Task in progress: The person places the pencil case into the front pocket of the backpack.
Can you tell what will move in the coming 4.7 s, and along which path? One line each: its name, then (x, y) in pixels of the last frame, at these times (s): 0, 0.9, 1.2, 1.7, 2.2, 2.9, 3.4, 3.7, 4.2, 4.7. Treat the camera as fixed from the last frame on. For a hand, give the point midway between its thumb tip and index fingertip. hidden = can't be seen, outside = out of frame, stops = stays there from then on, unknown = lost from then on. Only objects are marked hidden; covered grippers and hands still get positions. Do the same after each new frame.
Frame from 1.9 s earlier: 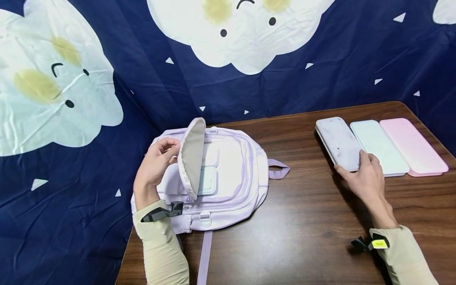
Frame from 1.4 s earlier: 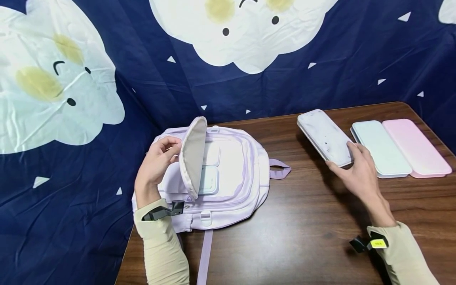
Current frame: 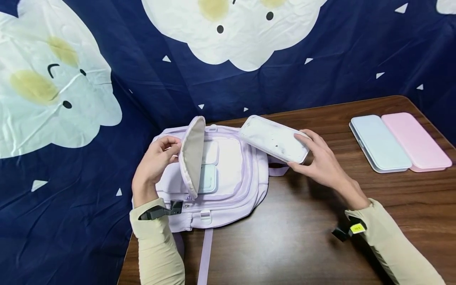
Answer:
pale lavender patterned pencil case: (275, 140) (252, 144) (241, 149) (232, 148) (225, 146) (217, 146) (218, 147) (217, 147) (213, 146) (213, 147)
left hand: (175, 145) (180, 144) (181, 143) (183, 141) (188, 139) stops
right hand: (287, 150) (262, 149) (253, 153) (249, 148) (240, 143) (222, 144) (232, 146) (235, 148) (224, 147) (228, 144)

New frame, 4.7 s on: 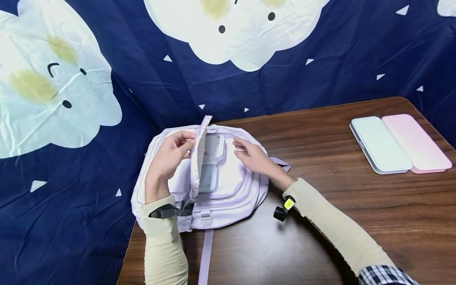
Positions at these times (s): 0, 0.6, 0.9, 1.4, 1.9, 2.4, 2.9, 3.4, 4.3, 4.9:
right hand: (228, 145) (246, 140) (259, 138) (279, 135) (303, 136) (325, 134) (343, 133) (365, 135) (380, 143) (384, 150)

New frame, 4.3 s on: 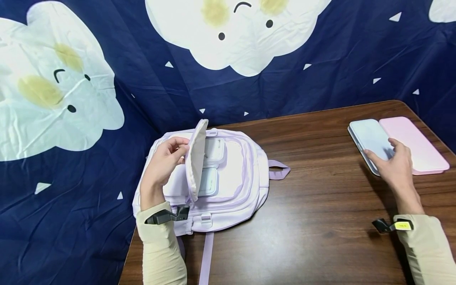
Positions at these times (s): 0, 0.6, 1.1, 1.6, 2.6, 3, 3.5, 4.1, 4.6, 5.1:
light blue pencil case: (378, 146) (378, 146) (377, 147) (377, 147) (378, 145) (375, 142) (372, 139) (370, 138) (367, 136) (361, 135)
right hand: (377, 145) (382, 152) (377, 158) (380, 160) (384, 158) (383, 155) (382, 153) (380, 150) (377, 149) (373, 147)

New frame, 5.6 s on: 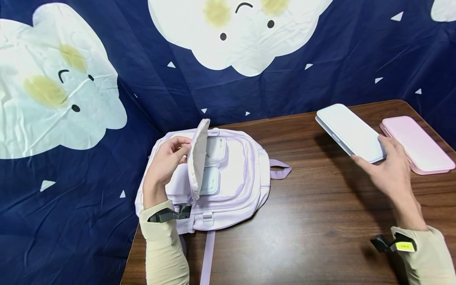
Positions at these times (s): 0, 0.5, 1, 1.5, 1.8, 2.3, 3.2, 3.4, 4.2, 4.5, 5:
light blue pencil case: (351, 134) (342, 134) (330, 138) (320, 142) (312, 144) (293, 151) (268, 168) (263, 170) (242, 184) (239, 181) (234, 178)
right hand: (364, 146) (355, 146) (344, 150) (335, 153) (327, 154) (309, 161) (282, 175) (278, 177) (256, 187) (252, 184) (248, 181)

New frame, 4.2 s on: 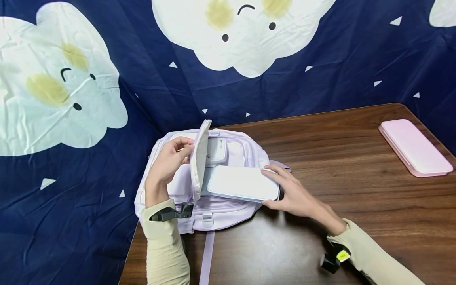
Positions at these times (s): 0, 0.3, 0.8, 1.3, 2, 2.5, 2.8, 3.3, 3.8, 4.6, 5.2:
light blue pencil case: (243, 184) (240, 181) (235, 178) (231, 177) (223, 174) (219, 173) (217, 173) (218, 173) (218, 173) (214, 172) (215, 174)
right hand: (257, 187) (253, 184) (249, 181) (246, 178) (232, 173) (222, 172) (217, 172) (224, 170) (233, 181) (225, 179) (237, 166)

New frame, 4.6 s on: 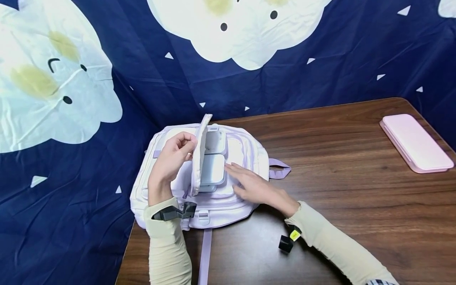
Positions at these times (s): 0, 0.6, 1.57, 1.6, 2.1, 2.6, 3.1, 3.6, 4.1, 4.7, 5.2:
right hand: (223, 176) (236, 163) (261, 149) (262, 149) (276, 148) (287, 146) (301, 142) (312, 142) (329, 139) (352, 138) (373, 136)

